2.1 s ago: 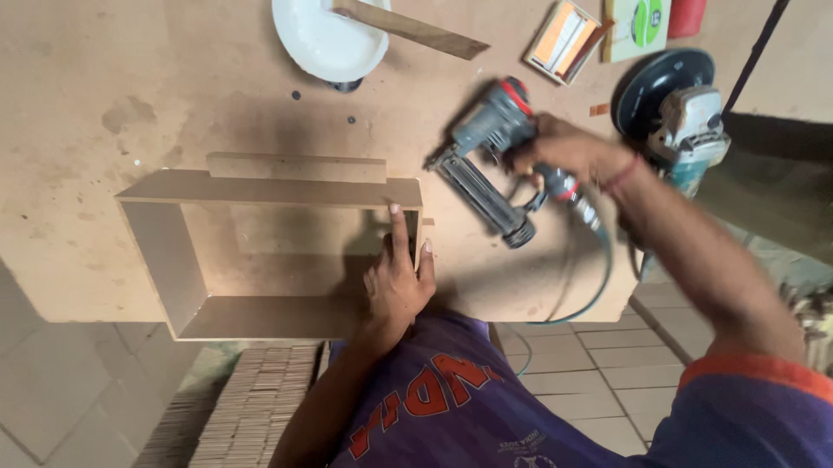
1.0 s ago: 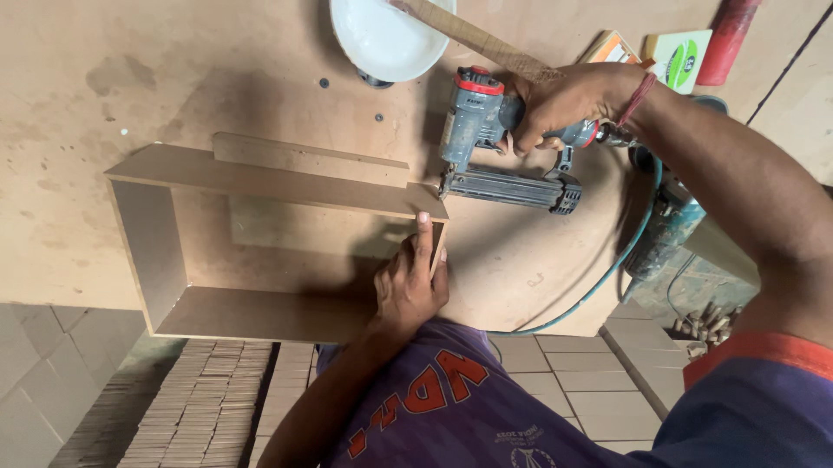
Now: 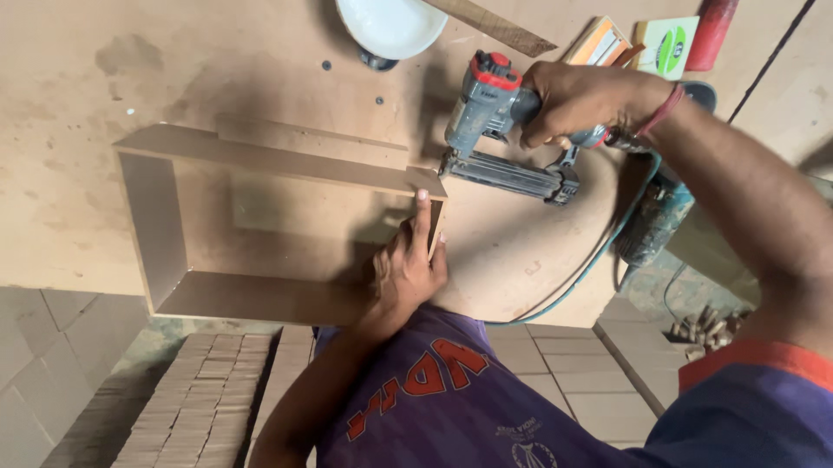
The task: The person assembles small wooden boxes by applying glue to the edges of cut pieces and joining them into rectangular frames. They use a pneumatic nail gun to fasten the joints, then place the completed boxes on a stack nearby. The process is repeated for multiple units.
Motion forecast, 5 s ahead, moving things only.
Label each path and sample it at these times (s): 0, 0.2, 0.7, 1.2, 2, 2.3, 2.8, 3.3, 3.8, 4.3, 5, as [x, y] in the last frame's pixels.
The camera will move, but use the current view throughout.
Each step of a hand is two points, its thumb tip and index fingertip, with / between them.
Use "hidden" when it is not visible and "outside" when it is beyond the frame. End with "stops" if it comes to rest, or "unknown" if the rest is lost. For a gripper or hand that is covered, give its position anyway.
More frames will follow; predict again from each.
grey and red pneumatic nail gun: [505, 130] [495, 133] [461, 169] [269, 96] [199, 26] [227, 54] [222, 54] [208, 53] [208, 43] [189, 37] [136, 36]
rectangular wooden box frame: [286, 226] [285, 231] [244, 209] [263, 185] [232, 150] [236, 151] [250, 157] [270, 165] [278, 161] [280, 161] [263, 159]
left hand: [440, 242]/[418, 195] [428, 241]/[379, 194] [113, 163]/[29, 108] [162, 145]/[130, 80] [124, 96]/[129, 94] [131, 110]/[127, 106] [139, 115]/[135, 110] [158, 151]/[143, 118] [153, 154]/[140, 130] [143, 147]/[134, 129] [105, 124]/[103, 105]
right hand: [530, 145]/[532, 142] [513, 151]/[520, 135] [447, 192]/[487, 193] [265, 136]/[299, 121] [208, 36]/[218, 38] [244, 60]/[247, 54] [232, 60]/[239, 52] [220, 60]/[222, 52] [224, 56]/[236, 45] [202, 51]/[214, 43] [132, 56]/[128, 11]

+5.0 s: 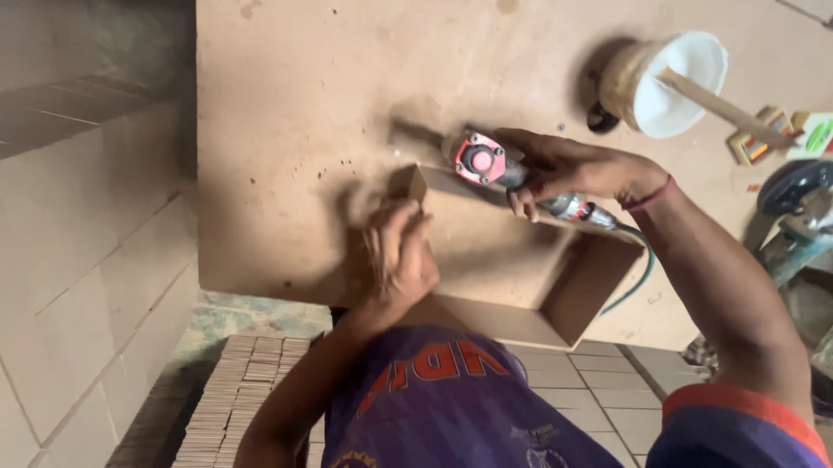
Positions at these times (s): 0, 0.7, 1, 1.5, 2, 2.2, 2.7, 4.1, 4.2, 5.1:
grey and red pneumatic nail gun: [505, 173] [477, 258] [417, 193] [442, 163] [440, 161] [441, 160] [444, 158] [425, 239] [432, 267] [559, 382]
rectangular wooden box frame: [514, 263] [583, 256] [583, 256] [583, 256] [583, 256] [583, 256] [583, 256] [583, 256] [583, 256] [602, 256]
left hand: [419, 229]/[427, 214] [399, 224]/[351, 177] [368, 157]/[379, 136] [389, 133]/[441, 132] [389, 126]/[441, 129] [391, 126]/[443, 128] [405, 125]/[445, 128] [408, 176]/[418, 126] [409, 191]/[431, 145] [444, 249]/[451, 254]
right hand: [521, 202]/[482, 138] [424, 313]/[501, 238] [365, 233]/[437, 187] [381, 192]/[440, 170] [377, 188]/[444, 169] [378, 184]/[444, 169] [377, 194]/[451, 167] [392, 292]/[463, 242] [399, 330]/[469, 271] [524, 393]/[579, 393]

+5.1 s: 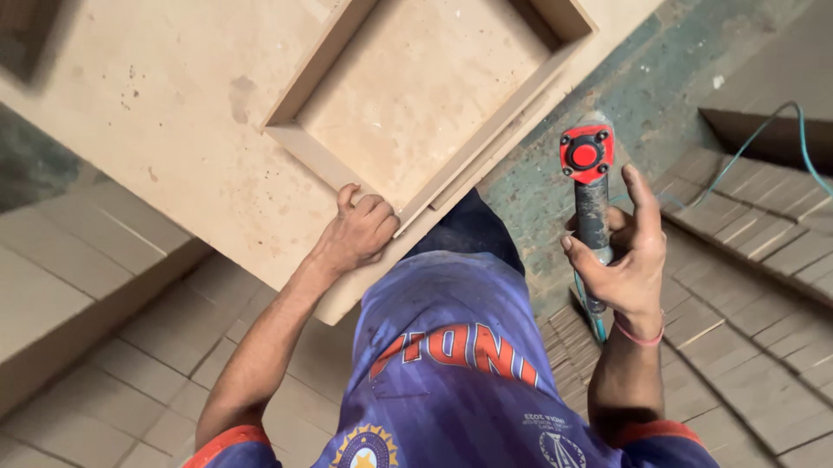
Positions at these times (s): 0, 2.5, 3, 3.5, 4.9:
grey and red pneumatic nail gun: [590, 189] [491, 202] [497, 207] [510, 203] outside
right hand: [567, 240]/[630, 168] [494, 204]/[494, 193] [498, 211]/[497, 200] [513, 212]/[511, 194] outside

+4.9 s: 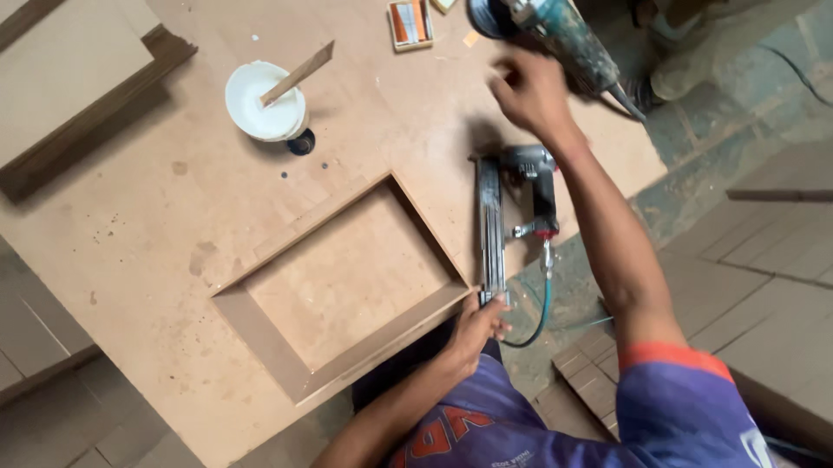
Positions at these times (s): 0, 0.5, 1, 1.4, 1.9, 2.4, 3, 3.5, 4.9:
grey and red pneumatic nail gun: [513, 208] [517, 194] [519, 196] [528, 196] [523, 192] [521, 198] [523, 203] [543, 182] [573, 237]
orange strip of nails: hidden hidden [460, 44] [506, 171] [499, 163] [497, 165] [498, 169] [527, 148] hidden
left hand: [501, 295]/[494, 288] [522, 283]/[514, 280] [524, 286]/[491, 274] [531, 286]/[512, 276] [515, 278]/[510, 282] [511, 271]/[508, 275] [511, 261]/[502, 257] [512, 260]/[504, 260] [521, 282]/[523, 277]
right hand: [498, 80]/[503, 70] outside [450, 22]/[449, 26] [505, 155]/[509, 151] [516, 162]/[522, 135] [512, 165]/[516, 146] [509, 171]/[520, 156] [552, 182]/[567, 158] [567, 257]/[584, 248]

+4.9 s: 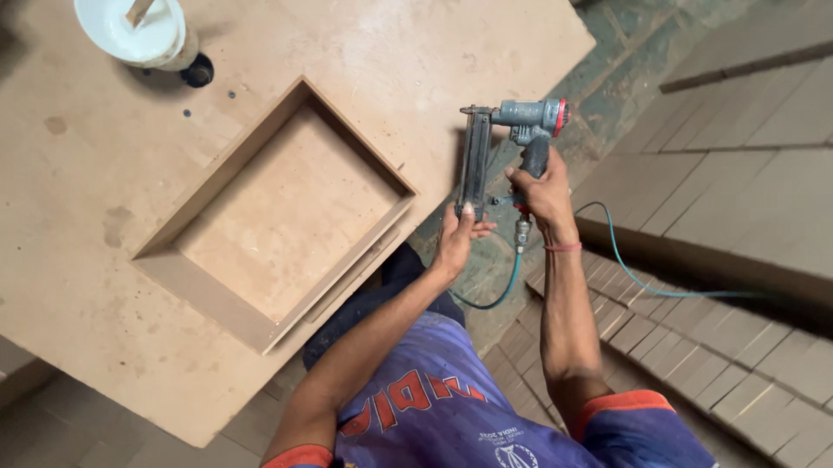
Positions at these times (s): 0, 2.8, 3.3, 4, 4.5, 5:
grey and red pneumatic nail gun: [510, 149] [420, 283] [429, 282] [379, 310] [372, 290] [372, 290]
rectangular wooden box frame: [277, 216] hidden hidden [352, 223] stops
right hand: [507, 171]/[522, 157] [418, 295]/[413, 283] [425, 294]/[421, 281] [359, 340]/[379, 288] [347, 332]/[363, 290] [347, 332]/[362, 291]

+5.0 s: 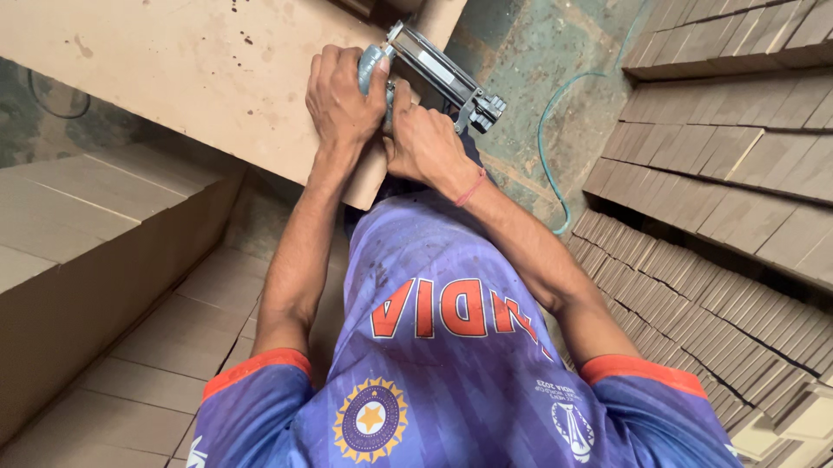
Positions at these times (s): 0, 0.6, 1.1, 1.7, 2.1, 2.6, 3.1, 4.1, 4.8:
grey and red pneumatic nail gun: [419, 78] [416, 71] [415, 67] [478, 48] outside outside hidden hidden hidden
left hand: [384, 61]/[365, 58] [384, 58]/[364, 48] [385, 57]/[363, 45] [363, 76]/[362, 64] [384, 101]/[369, 66] [374, 139]/[355, 124] [405, 123]/[390, 122] [291, 234]/[241, 243] outside
right hand: [390, 141]/[406, 83] [390, 141]/[408, 82] [389, 144]/[407, 80] [499, 111]/[530, 49] outside outside outside outside outside

